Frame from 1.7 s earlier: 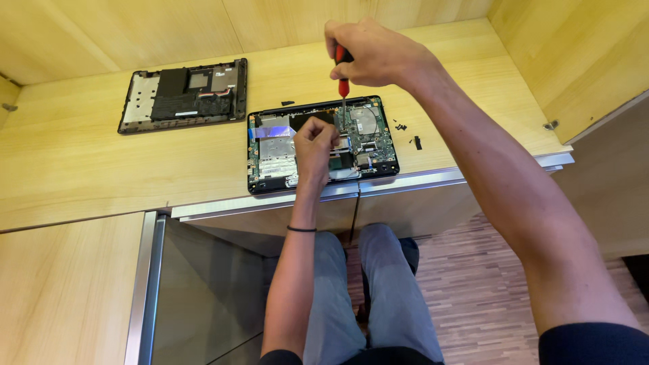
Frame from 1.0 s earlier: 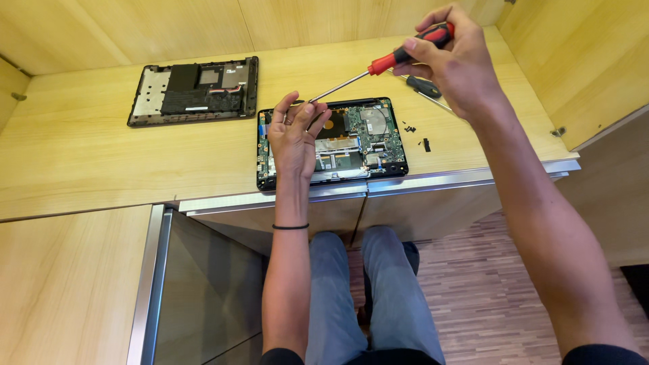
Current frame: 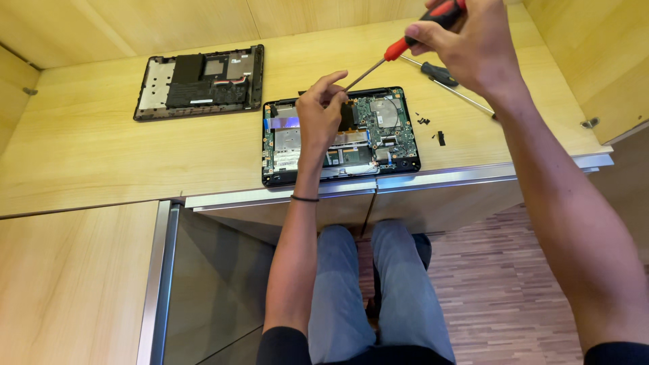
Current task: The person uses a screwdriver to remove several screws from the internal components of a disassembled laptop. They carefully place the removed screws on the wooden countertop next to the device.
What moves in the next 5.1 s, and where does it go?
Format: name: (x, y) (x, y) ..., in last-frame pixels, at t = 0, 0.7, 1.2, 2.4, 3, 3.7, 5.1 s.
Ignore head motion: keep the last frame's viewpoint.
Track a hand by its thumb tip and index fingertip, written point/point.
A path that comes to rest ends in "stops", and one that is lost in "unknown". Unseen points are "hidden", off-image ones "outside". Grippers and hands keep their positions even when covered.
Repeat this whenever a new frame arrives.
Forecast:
red and black screwdriver: (396, 50) (359, 61) (366, 55) (363, 56) (364, 55) hidden (384, 47)
left hand: (343, 93)/(346, 72) (344, 118)/(354, 81) (347, 119)/(354, 86) (347, 117)/(351, 89) (349, 117)/(354, 90) (347, 101)/(346, 87) (343, 113)/(349, 104)
right hand: (407, 24)/(430, 20) (347, 52)/(357, 33) (360, 40)/(366, 45) (357, 39)/(363, 53) (356, 37)/(371, 53) unknown

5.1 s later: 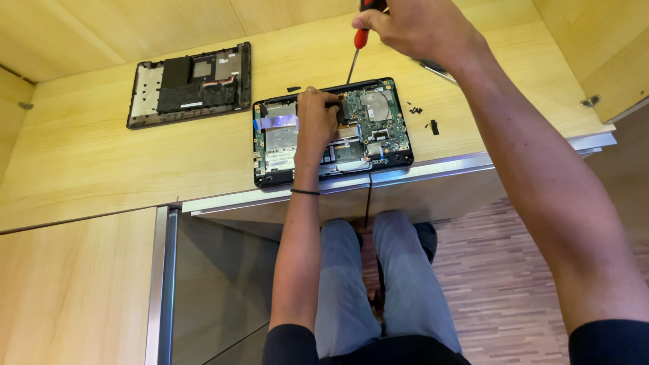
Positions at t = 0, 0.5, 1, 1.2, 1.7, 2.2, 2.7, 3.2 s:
red and black screwdriver: (361, 38) (363, 31) (358, 28) (358, 27) (359, 28) (355, 28) (371, 41) (343, 52)
small screw: hidden (315, 80) (295, 66) (293, 65) (290, 64) (285, 65) (330, 89) hidden
left hand: (331, 107)/(337, 97) (317, 85)/(319, 82) (294, 70)/(295, 65) (291, 69)/(292, 63) (288, 69)/(289, 61) (283, 71)/(285, 63) (332, 93)/(330, 82) (336, 94)/(337, 70)
right hand: (356, 23)/(365, 27) (373, 2)/(386, 8) outside/(398, 0) outside/(391, 1) (380, 3)/(386, 1) (374, 0)/(382, 3) (376, 17)/outside (332, 42)/(337, 20)

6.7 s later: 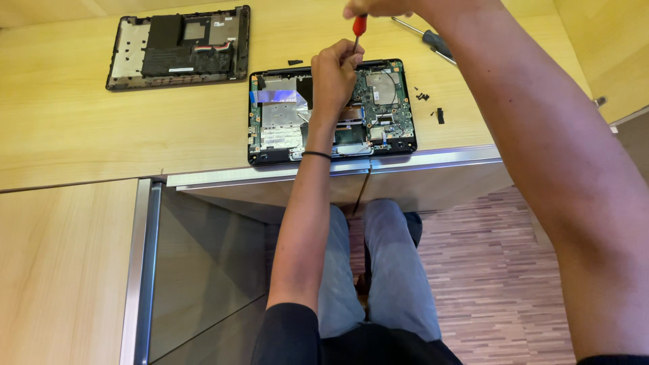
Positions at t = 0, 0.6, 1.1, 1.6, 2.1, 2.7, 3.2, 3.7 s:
red and black screwdriver: (359, 25) (367, 21) (391, 5) outside (418, 12) (427, 13) (439, 11) (457, 14)
small screw: hidden hidden hidden hidden (331, 18) (335, 13) (346, 6) (365, 38)
left hand: (359, 56)/(366, 54) (410, 86)/(416, 90) (397, 92)/(408, 92) (359, 51)/(358, 53) (328, 21)/(323, 23) (331, 14)/(330, 14) (342, 9)/(341, 9) (362, 39)/(369, 48)
right hand: (344, 15)/(369, 19) (370, 4)/outside unknown

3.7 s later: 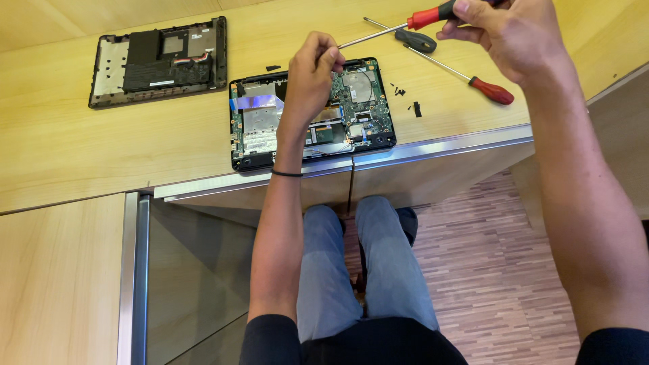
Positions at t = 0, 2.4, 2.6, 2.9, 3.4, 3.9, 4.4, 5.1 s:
red and black screwdriver: (422, 19) (394, 52) (394, 49) (396, 46) (395, 48) (399, 46) (420, 22) outside
opened laptop with exposed motherboard: (311, 114) (311, 114) (311, 114) (311, 114) (311, 114) (311, 114) (307, 113) (286, 119)
left hand: (333, 49)/(341, 57) (393, 75)/(393, 80) (394, 74)/(392, 80) (392, 69)/(401, 72) (391, 67)/(393, 77) (390, 75)/(396, 67) (385, 163)/(388, 128) (324, 178)/(324, 147)
right hand: (457, 6)/(461, 1) (381, 33)/(413, 23) (385, 37)/(407, 18) (393, 37)/(393, 17) (405, 32)/(394, 10) (388, 28)/(404, 16) (430, 8)/outside outside

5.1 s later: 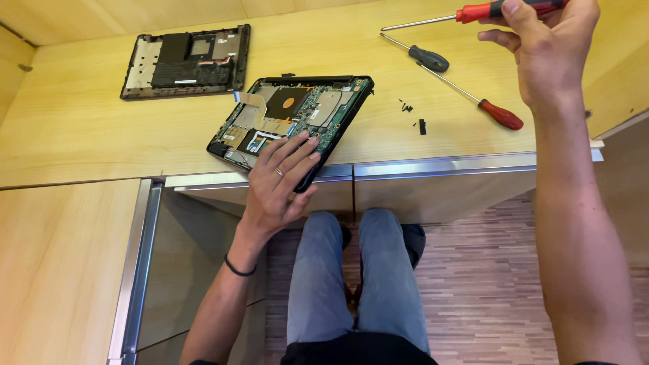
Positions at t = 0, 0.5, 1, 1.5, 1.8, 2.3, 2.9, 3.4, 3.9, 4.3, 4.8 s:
red and black screwdriver: (472, 13) outside (500, 65) (486, 87) (489, 94) (427, 100) (452, 115) (458, 161) (452, 143) (425, 116) (400, 125)
opened laptop with exposed motherboard: (290, 127) (301, 126) (306, 122) (309, 121) (307, 116) (309, 115) (310, 123) stops
small screw: hidden hidden hidden hidden hidden hidden hidden hidden hidden (395, 70) (374, 78)
left hand: (317, 187)/(320, 157) (378, 175)/(377, 152) (387, 169)/(382, 143) (390, 165)/(384, 139) (386, 157)/(379, 130) (388, 158)/(379, 130) (387, 166)/(385, 138) (389, 163)/(386, 135) (391, 164)/(391, 134) (387, 86)/(389, 67) (365, 75)/(371, 72)
right hand: outside outside (533, 65)/(534, 65) (530, 73)/(540, 66) (473, 59)/(464, 45) (391, 75)/(384, 80) (417, 93)/(415, 95) (403, 111)/(400, 109) (411, 110)/(414, 100) (399, 72)/(395, 84) (376, 78)/(369, 81)

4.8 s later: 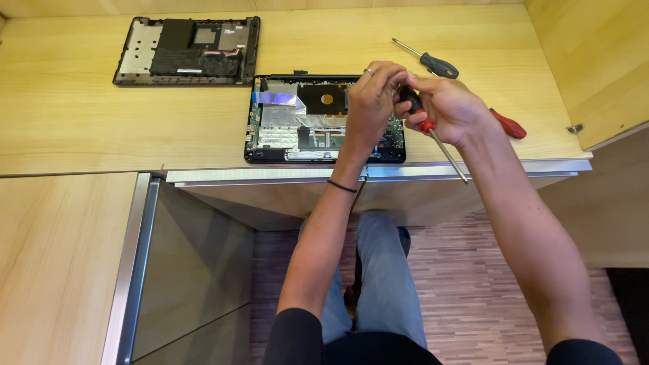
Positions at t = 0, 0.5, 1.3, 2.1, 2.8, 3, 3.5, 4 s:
red and black screwdriver: (426, 125) (457, 57) (466, 59) (446, 73) (436, 65) (452, 54) (436, 33) (415, 34)
small screw: (405, 77) (385, 74) (379, 77) (373, 76) (365, 63) (370, 61) (395, 75) hidden
left hand: (397, 74)/(404, 71) (383, 78)/(384, 69) (375, 84)/(363, 64) (368, 81)/(351, 64) (365, 68)/(354, 55) (371, 64)/(365, 52) (393, 71)/(397, 50) (388, 77)/(398, 55)
right hand: (405, 77)/(399, 80) (474, 46)/outside (486, 49)/(538, 9) (463, 64)/(501, 38) (457, 53)/(485, 54) (472, 41)/(508, 35) (437, 15)/(448, 16) (411, 25)/outside

